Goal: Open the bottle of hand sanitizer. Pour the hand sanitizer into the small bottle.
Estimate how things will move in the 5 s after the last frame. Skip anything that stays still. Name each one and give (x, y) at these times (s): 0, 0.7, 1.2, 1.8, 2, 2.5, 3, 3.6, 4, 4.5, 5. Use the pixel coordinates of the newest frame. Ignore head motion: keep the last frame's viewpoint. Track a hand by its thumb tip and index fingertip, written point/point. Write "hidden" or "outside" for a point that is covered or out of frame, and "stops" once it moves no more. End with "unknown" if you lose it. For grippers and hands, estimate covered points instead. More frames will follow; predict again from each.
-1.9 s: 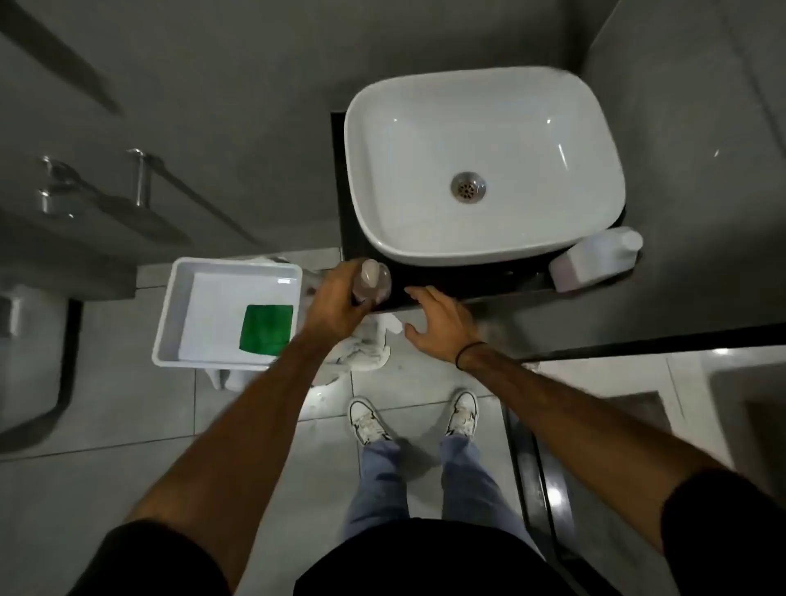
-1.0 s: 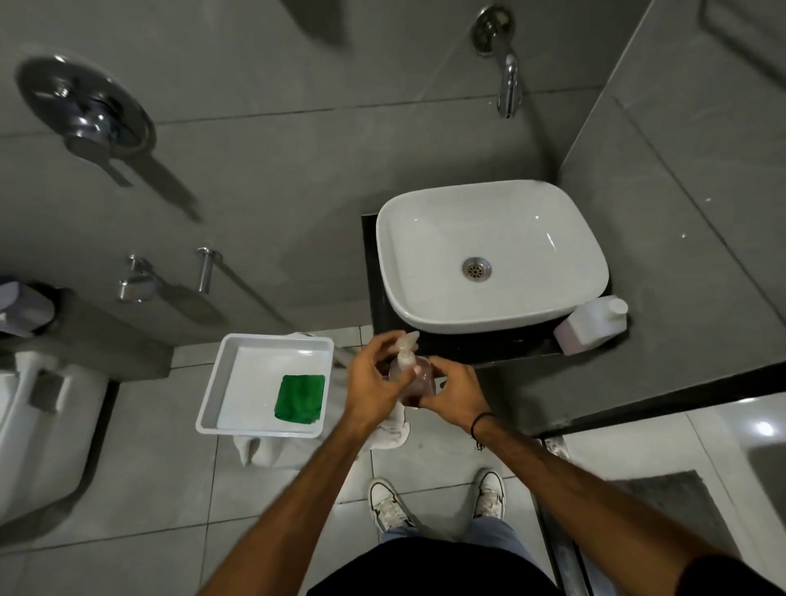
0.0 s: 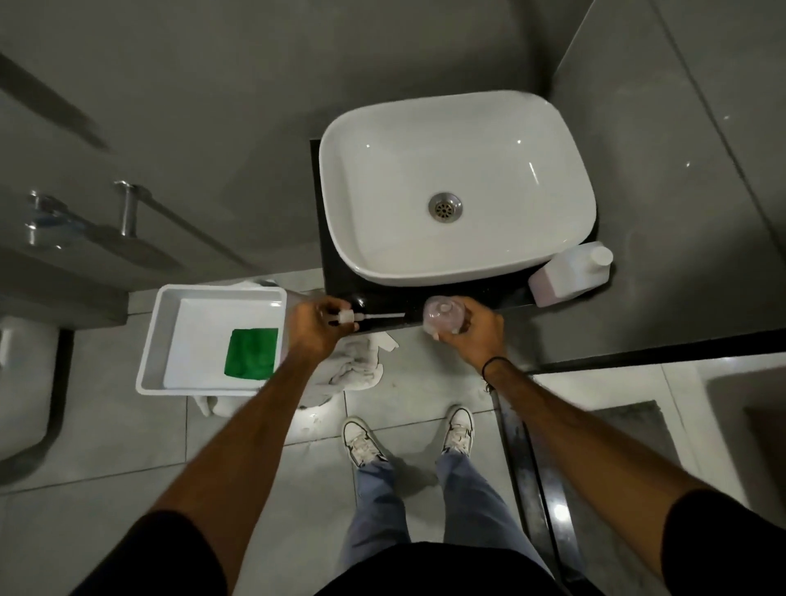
white pump head with tube: (351, 317) (364, 308) stops
large white sanitizer bottle: (570, 275) (570, 275) (570, 275) (570, 275) (570, 275) (574, 277) (578, 282) (561, 307) (580, 340) (573, 337) (536, 328)
white screw cap: (601, 257) (601, 257) (601, 257) (601, 257) (601, 257) hidden hidden (591, 289) (518, 301) (508, 293) (508, 293)
left hand: (355, 329)/(345, 313) (367, 322)/(354, 304) (369, 326)/(348, 297) (484, 344)/(479, 340) (568, 290)/(580, 267) (621, 290)/(578, 258) (611, 281)/(606, 234) (614, 284)/(576, 285) (520, 309)/(518, 298) (514, 343)/(517, 338) (455, 330)/(424, 298)
right hand: (437, 341)/(450, 308) (437, 329)/(451, 298) (441, 332)/(460, 301) (545, 330)/(583, 308) (553, 310)/(605, 282) (557, 302)/(581, 288) (560, 303)/(582, 289) (555, 333)/(581, 315) (575, 363)/(598, 351) (567, 364)/(592, 345) (528, 354)/(558, 332)

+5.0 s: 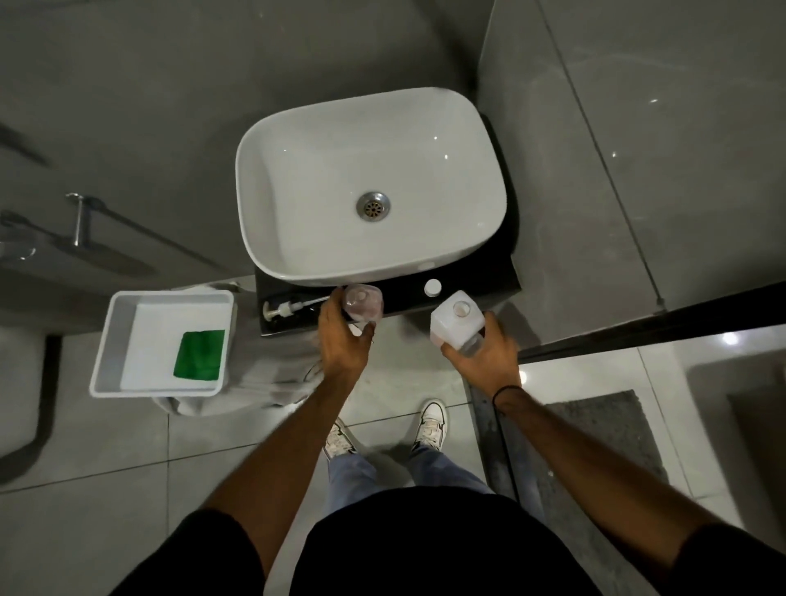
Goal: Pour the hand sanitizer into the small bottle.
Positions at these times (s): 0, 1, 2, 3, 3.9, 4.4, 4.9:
small clear dispenser bottle: (362, 305) (276, 267) (237, 203) (255, 195) (272, 192) (269, 193) (267, 199)
large white sanitizer bottle: (458, 323) (361, 227) (311, 118) (332, 95) (344, 86) (346, 81) (344, 78)
left hand: (372, 328)/(342, 297) (308, 280)/(273, 245) (276, 223)/(232, 177) (296, 214)/(256, 170) (310, 212)/(269, 168) (311, 213)/(269, 168) (311, 217)/(269, 175)
right hand: (441, 349)/(474, 326) (352, 272)/(362, 197) (330, 162)/(280, 81) (355, 144)/(301, 65) (364, 135)/(315, 56) (365, 130)/(316, 51) (365, 127)/(314, 49)

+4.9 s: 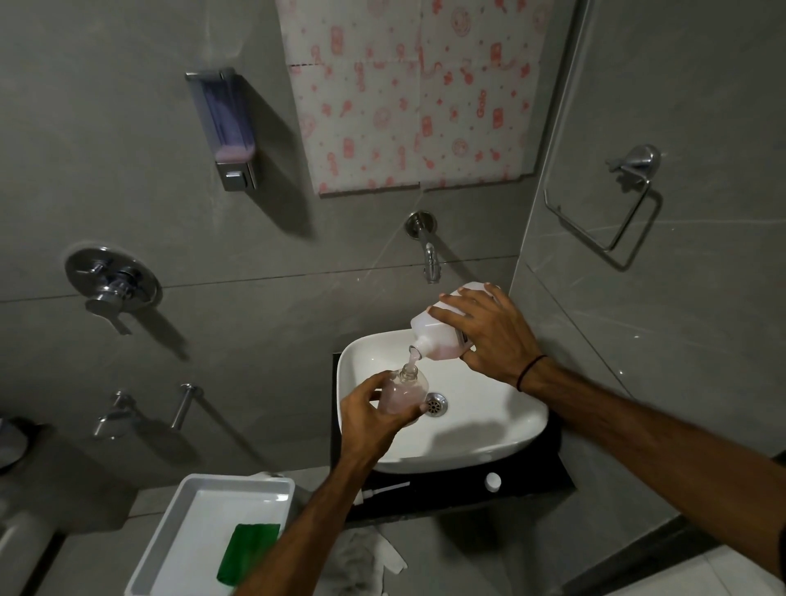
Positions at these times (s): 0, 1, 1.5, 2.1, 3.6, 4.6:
large white sanitizer bottle: (447, 326) (448, 321) (447, 319) (446, 317) (444, 316) (446, 352)
right hand: (464, 352)/(439, 314) (466, 350)/(440, 312) (464, 346)/(439, 308) (464, 343)/(437, 305) (465, 347)/(435, 308) (458, 376)/(443, 328)

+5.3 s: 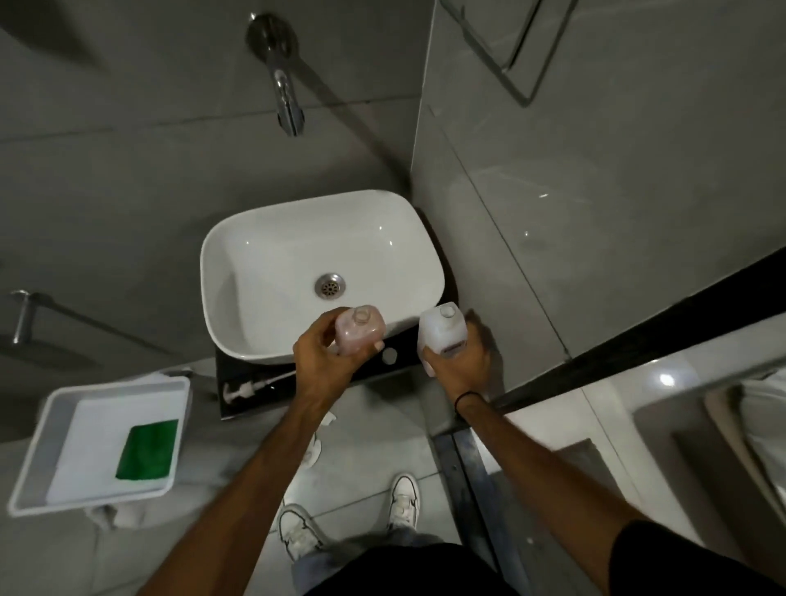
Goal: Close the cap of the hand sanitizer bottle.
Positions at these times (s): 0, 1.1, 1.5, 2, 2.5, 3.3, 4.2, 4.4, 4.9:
small clear dispenser bottle: (360, 331) (341, 364) (318, 384) (316, 410) (262, 402) (216, 403) (230, 407) stops
white pump head with tube: (248, 390) (248, 390) (249, 391) (249, 392) (129, 401) (172, 395) (194, 397) (195, 396) (188, 393)
left hand: (384, 341)/(358, 314) (364, 378)/(333, 351) (298, 421)/(288, 366) (238, 404)/(240, 389) (134, 403)/(131, 391) (182, 400)/(184, 380) (186, 401)/(217, 378) (195, 401)/(207, 377) (191, 398)/(204, 384)
right hand: (420, 351)/(457, 322) (329, 400)/(357, 345) (295, 408)/(328, 363) (294, 430)/(325, 393) (244, 426)/(268, 379) (188, 433)/(220, 382) (209, 431)/(236, 381) (209, 433)/(233, 383) (208, 432)/(230, 386)

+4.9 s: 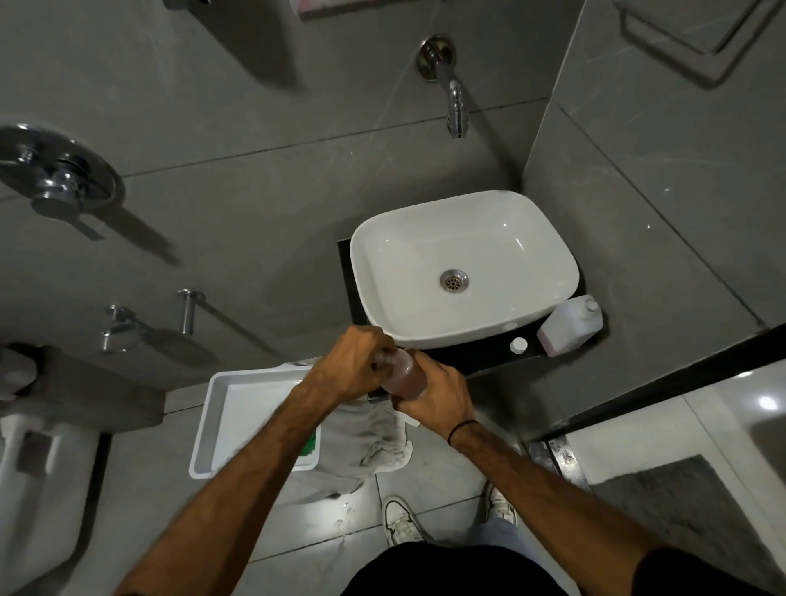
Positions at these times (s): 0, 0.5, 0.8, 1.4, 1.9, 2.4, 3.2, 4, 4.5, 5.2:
left hand: (387, 365)/(393, 353) (385, 370)/(387, 359) (380, 374)/(391, 365) (377, 363)/(388, 358) (383, 368)/(393, 352) (375, 377)/(392, 353) (373, 374)/(392, 359) (374, 375)/(388, 363) (371, 381)/(386, 362) (367, 376)/(387, 367)

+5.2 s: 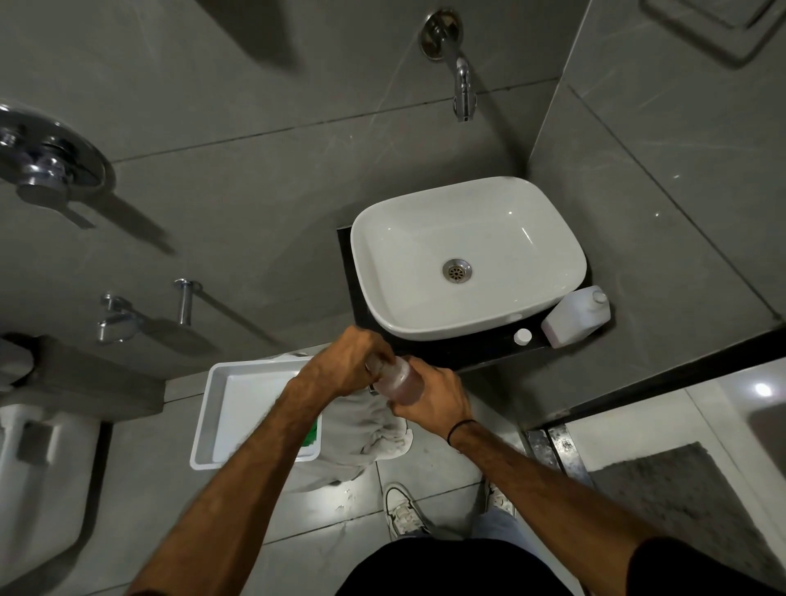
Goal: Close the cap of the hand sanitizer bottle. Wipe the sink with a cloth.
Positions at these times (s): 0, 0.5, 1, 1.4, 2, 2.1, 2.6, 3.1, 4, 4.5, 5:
small clear dispenser bottle: (399, 382) (401, 381) (404, 367) (399, 362) stops
white pump head with tube: (379, 366) (383, 364) (401, 349) stops
large white sanitizer bottle: (576, 317) (576, 317) (576, 317) (576, 317) (590, 307) (590, 306) (588, 337) (566, 347) (555, 361) (425, 422) (243, 426)
white screw cap: (522, 337) (522, 337) (522, 337) (522, 337) (530, 331) (531, 331) (567, 325) (537, 343) (525, 352) (399, 416) (217, 424)
left hand: (369, 370)/(390, 360) (373, 370)/(388, 356) (356, 376)/(357, 345) (363, 358)/(366, 335) (532, 346)/(536, 327) (532, 346)/(538, 328) (575, 328)/(569, 311) (561, 355)/(555, 320) (550, 373)/(527, 340) (433, 442)/(394, 405) (254, 429)/(216, 424)
right hand: (389, 405)/(402, 361) (389, 402)/(402, 361) (383, 381)/(414, 364) (407, 398)/(436, 370) (560, 333)/(600, 310) (564, 329)/(606, 302) (580, 369)/(585, 325) (563, 378)/(556, 329) (549, 395)/(543, 348) (464, 417)/(455, 350) (420, 426)/(429, 367)

